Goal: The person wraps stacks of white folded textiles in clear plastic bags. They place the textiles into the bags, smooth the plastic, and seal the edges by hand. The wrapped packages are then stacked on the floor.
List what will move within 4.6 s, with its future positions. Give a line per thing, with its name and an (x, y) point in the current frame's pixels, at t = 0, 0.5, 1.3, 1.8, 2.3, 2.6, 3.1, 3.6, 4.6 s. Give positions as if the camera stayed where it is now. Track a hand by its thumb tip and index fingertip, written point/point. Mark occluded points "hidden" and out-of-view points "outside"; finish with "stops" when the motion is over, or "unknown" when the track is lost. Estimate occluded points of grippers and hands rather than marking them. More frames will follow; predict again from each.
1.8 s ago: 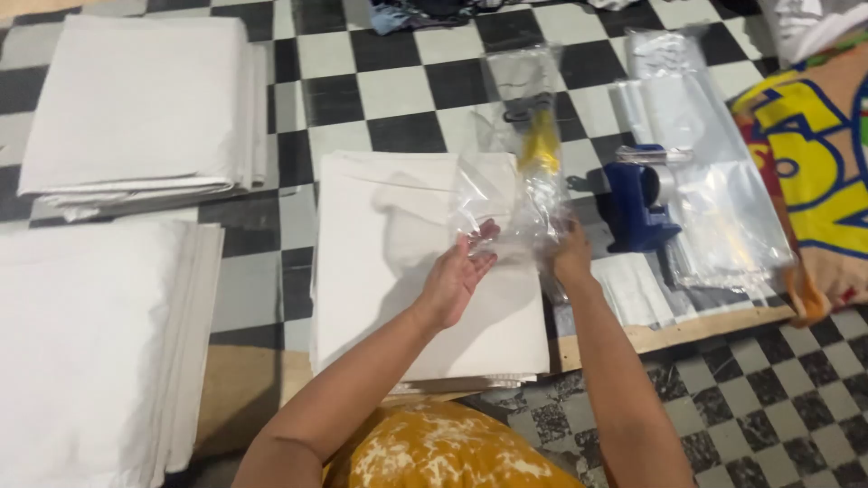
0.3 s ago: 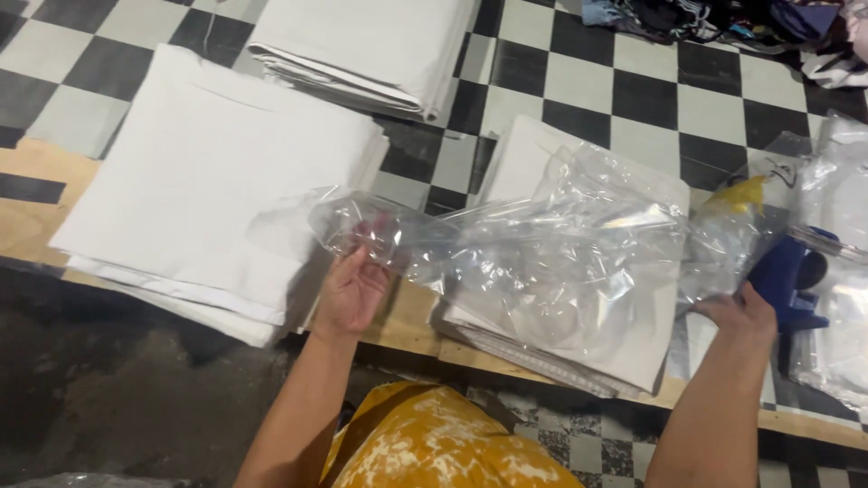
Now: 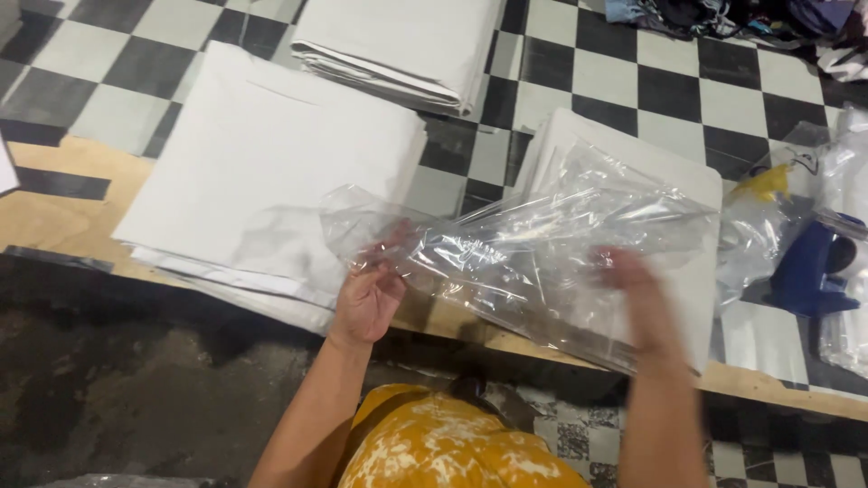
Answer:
clear plastic bag: (454, 255) (269, 278) (194, 346) (237, 329) (187, 296) (216, 279) (214, 293) (217, 280) (256, 293)
clear plastic bag: (590, 237) (388, 240) (355, 261) (447, 170) hidden hidden hidden hidden (487, 124)
left hand: (386, 265)/(390, 230) (179, 300)/(172, 286) (43, 387)/(65, 343) (163, 311)/(172, 307) (168, 288)/(196, 270) (195, 292)/(226, 260) (187, 296)/(214, 262) (245, 332)/(187, 284) (216, 285)/(180, 249)
right hand: (629, 268)/(608, 264) (389, 287)/(388, 278) (415, 216)/(418, 200) (520, 117)/(521, 109) unknown

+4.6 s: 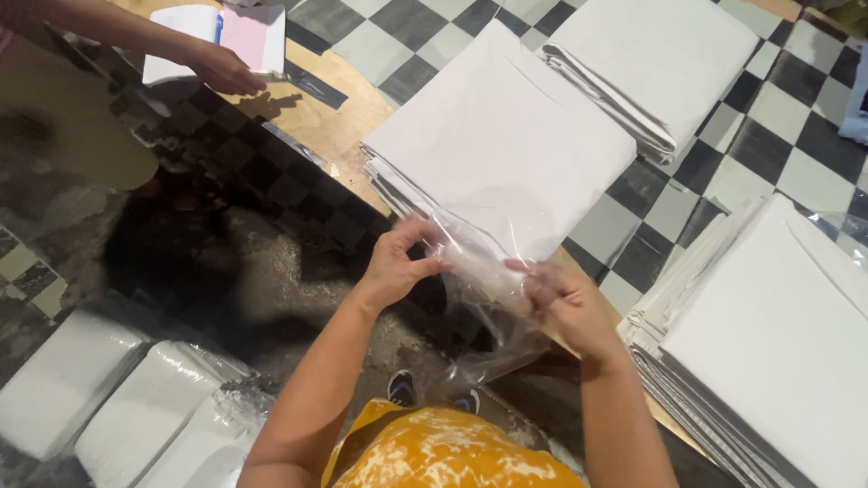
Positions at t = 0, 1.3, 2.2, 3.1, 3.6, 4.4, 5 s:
clear plastic bag: (486, 285) (504, 313) (374, 311) (394, 319) (363, 292) (521, 370) (557, 373)
left hand: (454, 264)/(432, 222) (522, 288)/(521, 283) (304, 282)/(187, 292) (374, 287)/(379, 289) (409, 310)/(399, 310) (467, 305)/(470, 316) (553, 376)/(552, 346)
right hand: (529, 282)/(511, 270) (527, 301)/(538, 249) (481, 298)/(487, 302) (419, 323)/(415, 315) (415, 322)/(424, 318) (693, 435)/(688, 426) (579, 353)/(582, 337)

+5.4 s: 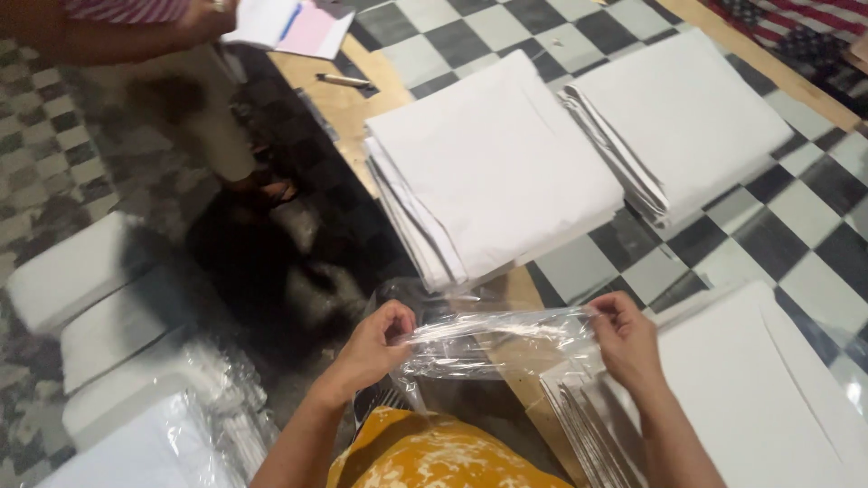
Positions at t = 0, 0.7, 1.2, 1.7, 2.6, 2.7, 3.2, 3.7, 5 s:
clear plastic bag: (488, 346) (434, 306) (545, 248) (691, 147) (657, 169) (667, 168) (655, 174) (663, 172) (671, 184)
left hand: (410, 347)/(407, 333) (331, 308)/(329, 273) (437, 177)/(412, 164) (546, 103)/(552, 79) (519, 165)/(524, 156) (543, 146)/(545, 131) (532, 181)/(541, 172) (518, 194)/(519, 195) (521, 201)/(519, 201)
right hand: (591, 314)/(590, 307) (574, 314)/(544, 286) (691, 254)/(686, 241) (707, 253)/(709, 259) (699, 288)/(701, 295) (715, 280)/(723, 280) (674, 298)/(681, 293) (674, 306)/(660, 304) (670, 318)/(658, 315)

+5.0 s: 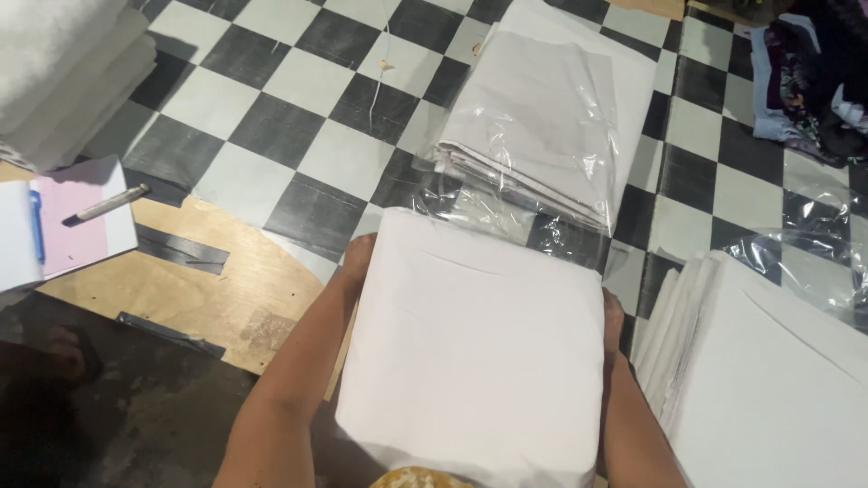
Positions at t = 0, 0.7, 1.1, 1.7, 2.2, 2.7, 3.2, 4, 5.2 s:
stack of folded white textiles: (475, 352) (467, 359) (476, 374) (479, 379) (479, 375) (475, 357) stops
left hand: (395, 242)/(394, 238) (387, 268)/(390, 272) (419, 272)/(439, 273) (428, 276)/(446, 281) (414, 263)/(433, 267) (405, 224)/(419, 228) (391, 220)/(385, 221) (390, 217)/(393, 218) (391, 233)/(386, 231)
right hand: (588, 291)/(577, 288) (587, 304)/(568, 309) (589, 287)/(568, 285) (604, 298)/(582, 292) (615, 292)/(593, 289) (596, 272)/(578, 272) (575, 265)/(587, 266) (585, 268)/(602, 260) (595, 303)/(595, 304)

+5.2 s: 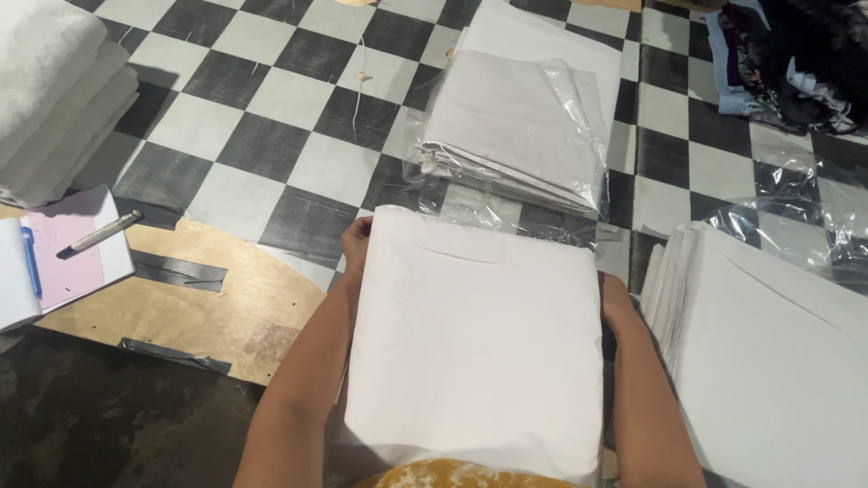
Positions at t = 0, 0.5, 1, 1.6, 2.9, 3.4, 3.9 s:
clear plastic bag: (509, 152) (510, 149) (507, 147) (506, 150) (507, 158) (508, 165) (501, 168)
left hand: (389, 223)/(383, 221) (395, 219)/(388, 223) (393, 216)/(402, 214) (389, 226)/(399, 220) (411, 258)/(397, 254) (452, 236)/(453, 234) (452, 251)/(449, 240)
right hand: (587, 273)/(587, 276) (596, 261)/(595, 253) (582, 254)/(580, 252) (590, 264)/(571, 261) (436, 263)/(447, 242) (574, 242)/(574, 242) (578, 265)/(565, 268)

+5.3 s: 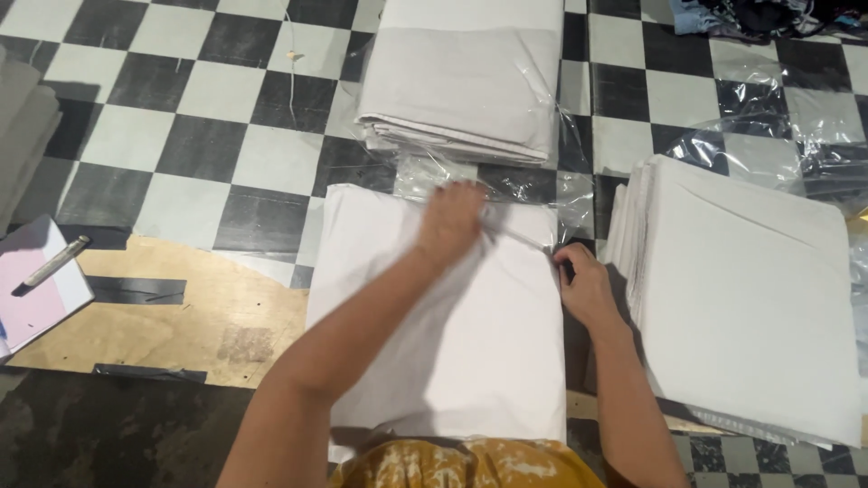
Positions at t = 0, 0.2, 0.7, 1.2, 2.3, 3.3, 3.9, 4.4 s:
clear plastic bag: (468, 142) (469, 141) (446, 139) (440, 134) (445, 153) (468, 150) stops
stack of folded white textiles: (441, 323) (441, 323) (441, 323) (441, 323) (433, 314) (455, 307) (455, 302) (454, 289)
left hand: (468, 216)/(478, 197) (387, 181)/(387, 175) (327, 203)/(329, 198) (315, 209)/(314, 197) (329, 255)/(324, 225) (379, 256)/(396, 248) (388, 211)/(406, 206) (391, 198)/(411, 195)
right hand: (561, 266)/(559, 256) (558, 268)/(557, 259) (491, 241)/(506, 219) (470, 233)/(486, 217) (543, 231)/(548, 216) (538, 260)/(530, 265) (531, 252)/(524, 255) (555, 260)/(548, 263)

